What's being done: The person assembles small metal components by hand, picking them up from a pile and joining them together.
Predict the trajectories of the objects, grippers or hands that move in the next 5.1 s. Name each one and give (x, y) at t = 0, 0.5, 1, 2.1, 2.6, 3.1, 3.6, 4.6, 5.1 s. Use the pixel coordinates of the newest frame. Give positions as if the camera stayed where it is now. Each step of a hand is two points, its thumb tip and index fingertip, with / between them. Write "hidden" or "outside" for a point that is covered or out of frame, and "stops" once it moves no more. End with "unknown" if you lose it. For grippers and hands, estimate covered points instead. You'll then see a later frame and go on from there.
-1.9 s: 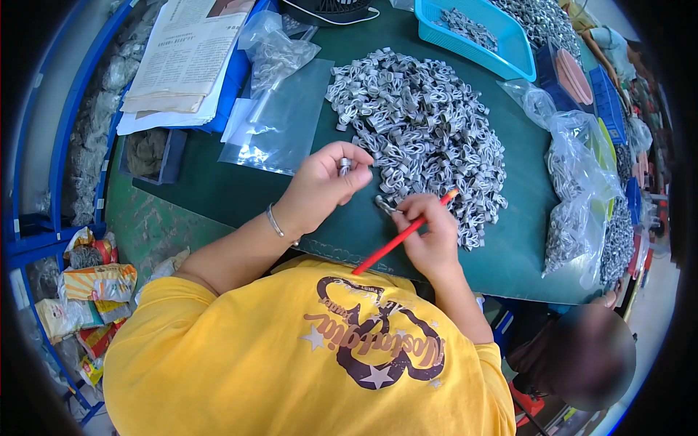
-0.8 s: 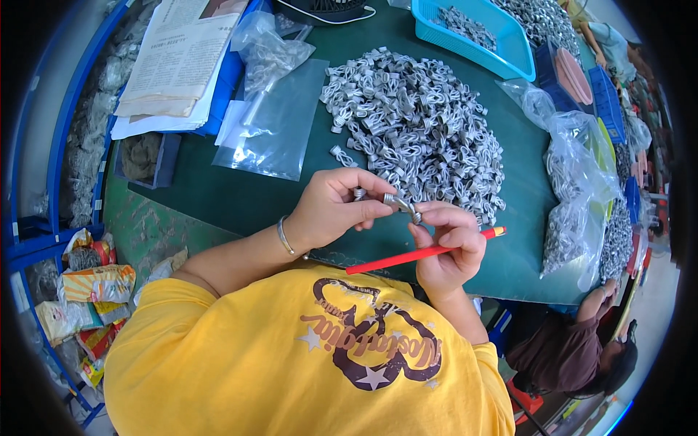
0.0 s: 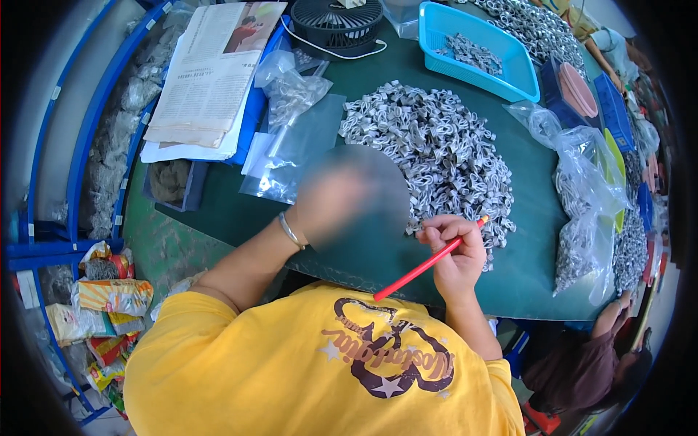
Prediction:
red pencil: (432, 261) (433, 256) (435, 256) (416, 212) (431, 237) (446, 252) (432, 259) (436, 251) (438, 247)
handful of metal parts: hidden hidden hidden (366, 192) (371, 200) (372, 210) (376, 218) (370, 217) (369, 217)
silver knot-shaped metal part: hidden hidden hidden hidden (411, 203) (412, 217) (412, 213) hidden hidden
left hand: (371, 199)/(368, 187) (394, 224)/(395, 203) (400, 231)/(401, 212) (390, 198)/(393, 178) (397, 213)/(397, 193) (401, 225)/(401, 206) (394, 211)/(402, 202) (395, 232)/(397, 213) (399, 229)/(398, 212)
right hand: (429, 232)/(445, 235) (421, 233)/(444, 237) (428, 227)/(447, 225) (419, 201)/(430, 200) (421, 212)/(442, 220) (430, 218)/(446, 216) (416, 236)/(445, 242) (428, 212)/(446, 214) (427, 228)/(452, 230)

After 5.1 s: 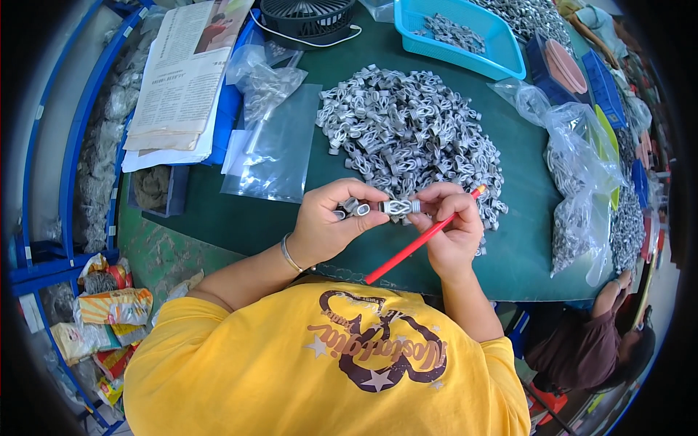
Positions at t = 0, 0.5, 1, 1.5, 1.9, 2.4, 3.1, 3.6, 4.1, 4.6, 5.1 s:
red pencil: (426, 235) (422, 230) (419, 236) (429, 248) (428, 246) (425, 252) (427, 243) (473, 246) (486, 256) (481, 245) (545, 261)
handful of metal parts: (351, 208) (338, 206) (356, 203) (360, 212) (360, 215) (355, 212) (358, 211) (359, 216) (364, 223) (366, 226) (431, 426)
silver knot-shaped metal part: hidden hidden (395, 206) (395, 216) (404, 215) (401, 213) (402, 211) (399, 212) (401, 214) (405, 217) (554, 196)
left hand: (383, 219)/(382, 201) (345, 173)/(355, 176) (378, 208)/(381, 197) (387, 225)/(385, 203) (389, 229)/(388, 210) (382, 210)/(385, 204) (387, 223)/(385, 210) (383, 223)/(385, 211) (387, 227)/(387, 213) (391, 234)/(390, 219) outside/(496, 423)
right hand: (414, 215)/(440, 216) (418, 206)/(434, 215) (409, 214)/(425, 221) (419, 213)/(433, 213) (414, 223)/(438, 223) (409, 225)/(440, 232) (415, 217)/(442, 218) (464, 204)/(457, 180) (442, 219)/(441, 221) (442, 204)/(436, 201) (567, 202)/(572, 209)

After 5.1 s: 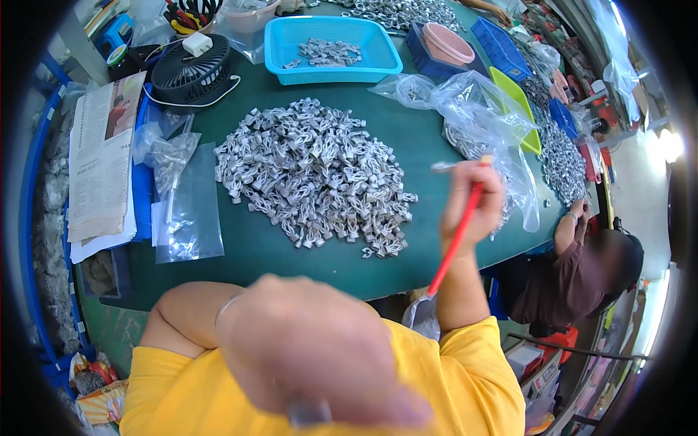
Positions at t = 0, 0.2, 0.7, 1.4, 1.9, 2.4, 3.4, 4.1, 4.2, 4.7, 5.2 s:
red pencil: (459, 229) (525, 210) (453, 221) (359, 213) (388, 230) (383, 235) (396, 245) (365, 246) (366, 254) (356, 254) (386, 260)
handful of metal parts: (309, 412) hidden hidden hidden (280, 242) (272, 243) (273, 245) (282, 236) (287, 235) (283, 241) (287, 248)
silver knot-shaped metal part: hidden hidden hidden hidden hidden hidden hidden (323, 214) (322, 223) (321, 229) (315, 232)
right hand: (461, 167)/(468, 171) (538, 162)/(546, 166) (442, 170)/(450, 168) (356, 175)/(361, 168) (328, 199)/(342, 189) (327, 213)/(338, 202) (366, 198)/(366, 194) (340, 215)/(355, 201) (337, 222)/(352, 208) (331, 229)/(350, 214) (361, 210)/(375, 207)

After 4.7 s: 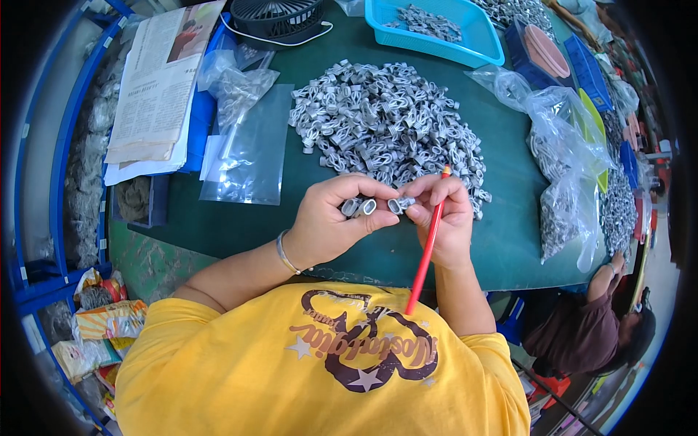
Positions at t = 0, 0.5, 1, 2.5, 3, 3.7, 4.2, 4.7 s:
red pencil: (429, 242) (459, 258) (445, 226) (470, 202) (549, 293) (493, 329) (427, 257) (432, 270)
pile of metal parts: (388, 129) (388, 129) (388, 129) (388, 129) (401, 146) (399, 144) (416, 158) (412, 164)
handful of metal parts: (358, 207) (356, 215) (350, 213) hidden (531, 264) hidden hidden hidden
left hand: (390, 218)/(390, 198) (364, 183)/(383, 187) (353, 174)/(361, 189) (433, 227)/(432, 192) (335, 76)/(322, 69) (344, 111)/(333, 92) (414, 201)/(416, 173) (371, 237)/(386, 223)
right hand: (410, 208)/(434, 198) (450, 198)/(464, 199) (445, 195)/(460, 202) (421, 168)/(389, 149) (548, 254)/(547, 249) (506, 297)/(508, 300) (423, 233)/(435, 234) (435, 238)/(445, 247)

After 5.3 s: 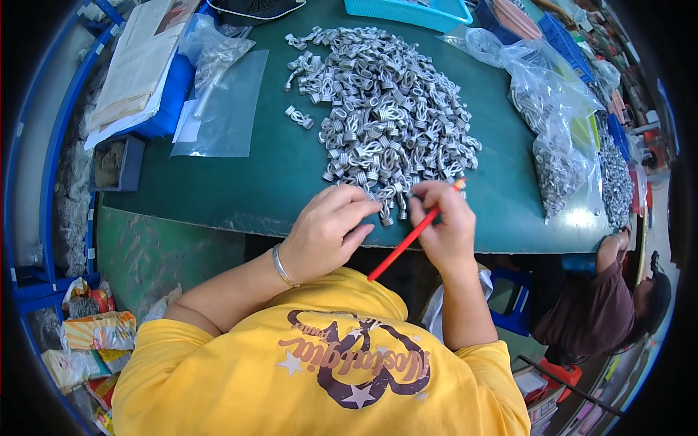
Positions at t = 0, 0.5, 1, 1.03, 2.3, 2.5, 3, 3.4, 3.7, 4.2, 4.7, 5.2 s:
red pencil: (417, 231) (411, 229) (437, 272) (436, 271) (422, 265) (420, 263) (423, 271) (406, 242) (429, 260) (429, 272) (432, 283) (407, 233)
silver knot-shaped metal part: hidden hidden (393, 223) (390, 224) (386, 219) (384, 210) (351, 211) (351, 220) (351, 227) (342, 222) hidden hidden
silver knot-shaped metal part: hidden hidden hidden hidden hidden hidden hidden (405, 202) (413, 213) (388, 228) (360, 226) hidden
left hand: (367, 227)/(376, 210) (365, 232)/(369, 220) (373, 235)/(376, 207) (371, 233)/(374, 211) (360, 217)/(365, 213) (363, 223)/(365, 203) (351, 202)/(375, 214) (364, 225)/(371, 216) (378, 236)/(385, 210) (375, 235)/(374, 213) (347, 219)/(360, 204) (365, 228)/(355, 208)
right hand: (418, 202)/(429, 202) (417, 206)/(424, 201) (416, 215)/(437, 218) (412, 217)/(434, 218) (404, 221)/(426, 218) (403, 222)/(431, 217) (412, 224)/(436, 231) (413, 217)/(427, 219) (424, 218)/(448, 230) (412, 227)/(432, 226) (411, 236)/(441, 236) (403, 197)/(424, 204)

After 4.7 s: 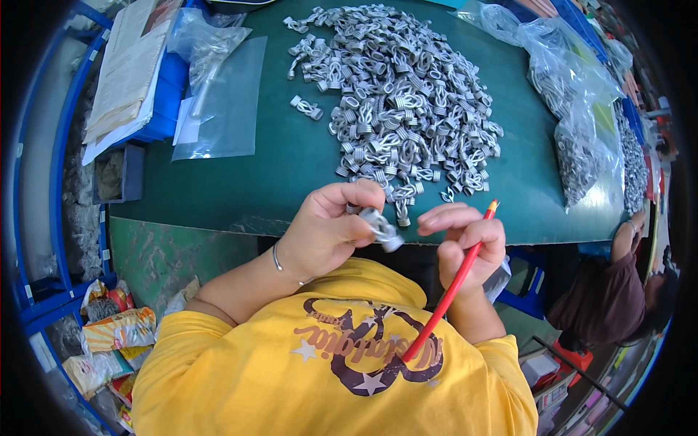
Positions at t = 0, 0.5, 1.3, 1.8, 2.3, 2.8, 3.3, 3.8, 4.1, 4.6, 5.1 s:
red pencil: (455, 286) (428, 229) (440, 259) (449, 250) (454, 264) (440, 268) (438, 264) (437, 238) (443, 262) (440, 258) (429, 225)
handful of metal parts: hidden (350, 215) (356, 220) (337, 207) (362, 217) (361, 225) (352, 220) (355, 214) (356, 217) (353, 220) (331, 200)
silver knot-shaped metal part: hidden (410, 195) (409, 212) hidden hidden hidden hidden hidden hidden hidden hidden
silver knot-shaped metal part: hidden hidden hidden hidden (414, 208) (410, 219) (372, 204) hidden hidden hidden hidden
silver knot-shaped metal part: hidden hidden hidden hidden hidden hidden hidden (420, 193) (409, 213) (409, 214) (358, 197)
left hand: (366, 223)/(379, 204) (384, 225)/(373, 204) (395, 225)/(394, 201) (342, 177)/(355, 171) (392, 225)/(397, 195) (396, 233)/(402, 211) (385, 213)/(393, 190) (391, 222)/(392, 189) (392, 224)/(392, 203) (395, 230)/(397, 203) (350, 177)/(361, 172)
right hand: (433, 236)/(464, 236) (423, 190)/(446, 198) (424, 221)/(454, 218) (430, 212)/(461, 219) (430, 217)/(454, 220) (420, 227)/(448, 227) (428, 216)/(455, 229) (429, 203)/(453, 215) (424, 223)/(454, 222) (422, 225)/(455, 219) (418, 188)/(444, 195)

